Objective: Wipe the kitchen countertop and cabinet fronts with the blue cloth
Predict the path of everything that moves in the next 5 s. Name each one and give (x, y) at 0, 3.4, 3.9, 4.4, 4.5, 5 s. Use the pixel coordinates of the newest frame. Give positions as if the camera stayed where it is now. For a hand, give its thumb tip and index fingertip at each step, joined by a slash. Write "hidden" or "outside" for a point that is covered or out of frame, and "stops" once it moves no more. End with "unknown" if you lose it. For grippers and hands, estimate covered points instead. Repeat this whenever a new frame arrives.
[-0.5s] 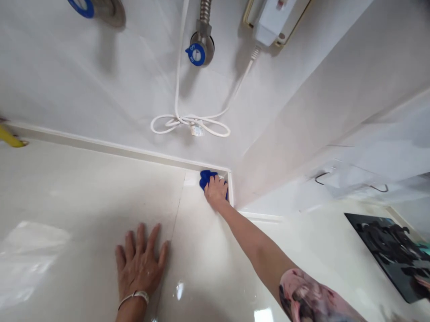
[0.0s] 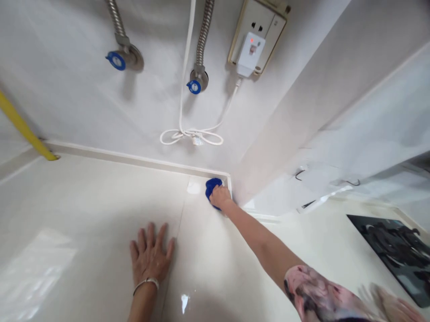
blue cleaning cloth: (214, 191) (303, 254) (335, 297) (331, 246) (314, 232) (285, 207)
right hand: (211, 195)/(215, 186) (292, 261)/(295, 244) (331, 307)/(327, 284) (323, 243)/(329, 238) (307, 232)/(310, 224) (281, 210)/(279, 200)

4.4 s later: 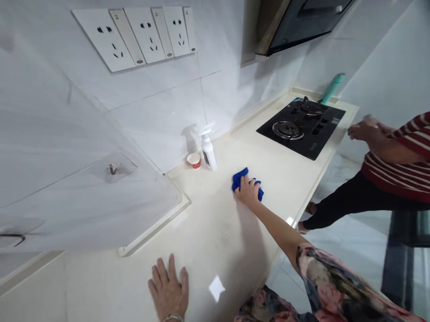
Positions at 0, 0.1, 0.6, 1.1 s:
blue cleaning cloth: (245, 183) (229, 184) (196, 186) (187, 180)
right hand: (238, 188)/(242, 176) (222, 191)/(224, 179) (192, 193)/(189, 183) (182, 188)/(178, 183)

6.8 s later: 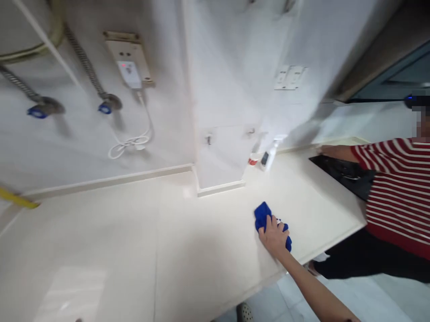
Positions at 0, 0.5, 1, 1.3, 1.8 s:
blue cleaning cloth: (270, 224) (189, 215) (144, 299) (180, 269) (160, 207)
right hand: (264, 227)/(267, 215) (180, 226)/(185, 208) outside/(127, 310) (185, 281)/(170, 267) (153, 217)/(156, 203)

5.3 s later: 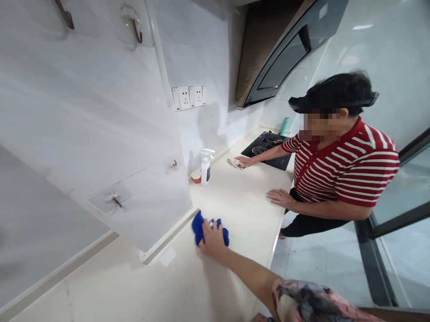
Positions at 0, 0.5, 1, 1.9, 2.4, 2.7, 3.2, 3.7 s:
blue cleaning cloth: (207, 230) (202, 306) (219, 277) (228, 271) (228, 268) (230, 261) (231, 260) (238, 239)
right hand: (200, 242)/(202, 224) outside (223, 280)/(215, 259) (233, 244)/(234, 245) (235, 236)/(229, 232) (236, 228)/(232, 221) (233, 263)/(227, 263) (233, 218)/(233, 222)

